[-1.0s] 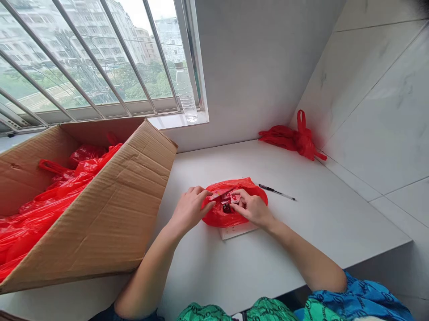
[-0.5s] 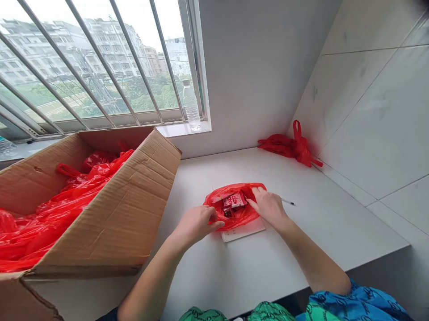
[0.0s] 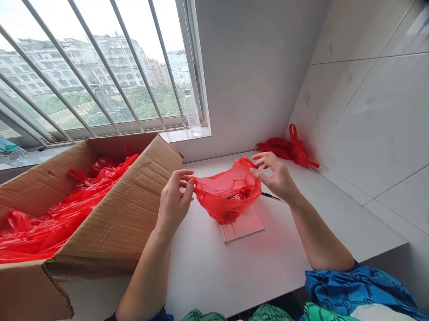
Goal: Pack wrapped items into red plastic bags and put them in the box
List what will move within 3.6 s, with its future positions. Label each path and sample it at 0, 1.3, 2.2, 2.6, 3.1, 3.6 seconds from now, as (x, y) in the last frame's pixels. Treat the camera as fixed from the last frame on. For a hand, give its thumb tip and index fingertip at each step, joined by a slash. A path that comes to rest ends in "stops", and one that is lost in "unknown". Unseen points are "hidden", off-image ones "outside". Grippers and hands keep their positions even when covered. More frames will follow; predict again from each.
red plastic bag with wrapped items: (228, 196) (229, 203) (227, 212) (229, 213) (230, 216) (230, 217)
left hand: (195, 183)/(195, 176) (221, 180)/(225, 171) (210, 186)/(202, 177) (229, 206)/(230, 195) (229, 208)/(230, 198) (228, 208)/(230, 202)
right hand: (253, 172)/(255, 173) (228, 184)/(227, 184) (258, 212)/(253, 191) (227, 214)/(226, 185) (228, 216)/(226, 195) (229, 215)/(226, 201)

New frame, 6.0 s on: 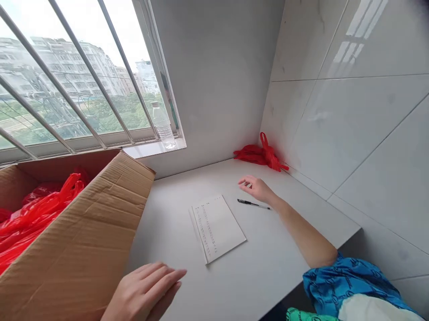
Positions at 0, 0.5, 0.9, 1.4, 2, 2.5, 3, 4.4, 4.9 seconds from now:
red plastic bag with wrapped items: (271, 157) (267, 156) (219, 183) (202, 213) (203, 220) (205, 229) (212, 234) (210, 231) (210, 231)
right hand: (241, 185)/(240, 185) (262, 161)/(265, 158) (243, 171)/(237, 171) (219, 210)/(216, 205) (220, 217)/(221, 216) (225, 216)/(224, 220) (213, 228)/(211, 207) (211, 231)/(213, 211) (211, 231)/(213, 211)

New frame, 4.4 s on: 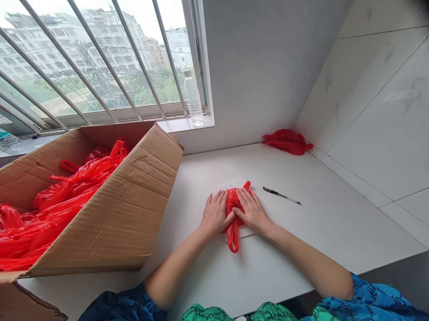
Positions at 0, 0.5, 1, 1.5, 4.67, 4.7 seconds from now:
red plastic bag with wrapped items: (233, 210) (233, 210) (234, 210) (232, 214) (242, 207) (242, 207)
left hand: (232, 211)/(229, 193) (232, 210)/(229, 193) (232, 210)/(229, 194) (229, 204)/(229, 197) (230, 229)/(217, 238) (231, 231)/(218, 238)
right hand: (233, 210)/(235, 191) (233, 209)/(235, 191) (233, 209)/(235, 191) (238, 203)/(236, 198) (257, 201)/(256, 208) (257, 204)/(257, 210)

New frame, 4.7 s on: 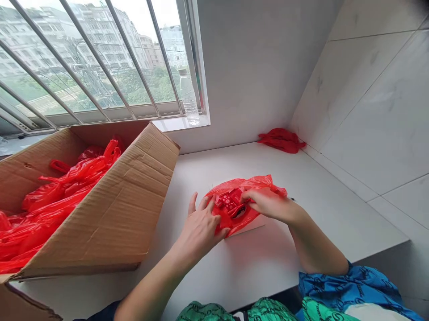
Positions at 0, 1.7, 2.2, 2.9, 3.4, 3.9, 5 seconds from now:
red plastic bag with wrapped items: (238, 204) (245, 208) (242, 213) (249, 217) (252, 214) (248, 216) (228, 212)
left hand: (227, 228)/(214, 236) (233, 234)/(221, 239) (224, 229)/(211, 235) (224, 230)/(222, 234) (214, 238)/(219, 238) (195, 176)/(199, 179) (223, 180)/(228, 173)

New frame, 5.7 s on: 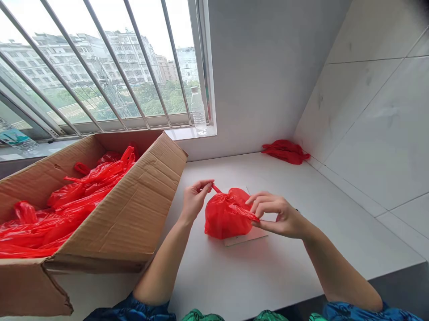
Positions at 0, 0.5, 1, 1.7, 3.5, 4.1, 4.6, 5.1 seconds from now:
red plastic bag with wrapped items: (228, 215) (234, 220) (235, 224) (236, 224) (95, 137) (127, 150) hidden hidden
black and clear pen: (283, 203) (283, 203) (283, 203) (283, 203) (283, 203) (283, 203) (278, 198) (255, 231)
left hand: (215, 184)/(215, 182) (228, 215)/(227, 201) (235, 219)/(233, 202) (234, 219)/(232, 204) (97, 108)/(84, 115) unknown
right hand: (253, 222)/(259, 227) (242, 231)/(242, 193) (232, 225)/(231, 200) (231, 225)/(231, 202) (247, 219)/(247, 228) (261, 204)/(259, 209) (285, 198)/(284, 199) (262, 231)/(260, 235)

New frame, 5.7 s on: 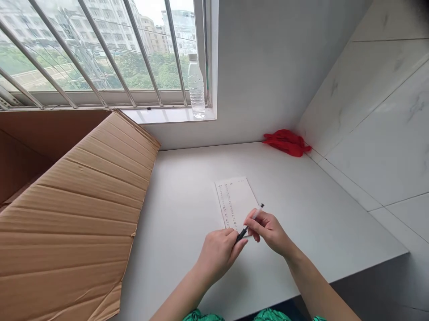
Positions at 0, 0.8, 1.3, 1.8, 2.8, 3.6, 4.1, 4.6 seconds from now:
black and clear pen: (250, 223) (250, 181) (247, 181) (245, 181) (257, 194) (262, 222) (255, 228) (277, 196)
left hand: (245, 239)/(235, 251) (221, 218)/(220, 229) (225, 223)/(223, 233) (225, 222)/(224, 233) (225, 222)/(229, 228) (235, 231)/(240, 227) (239, 237)/(239, 241) (237, 234)/(239, 220)
right hand: (247, 220)/(248, 228) (241, 179)/(245, 180) (234, 183)/(236, 187) (234, 183)/(235, 188) (241, 195)/(240, 197) (244, 220)/(246, 230) (272, 207)/(264, 221) (297, 193)/(284, 196)

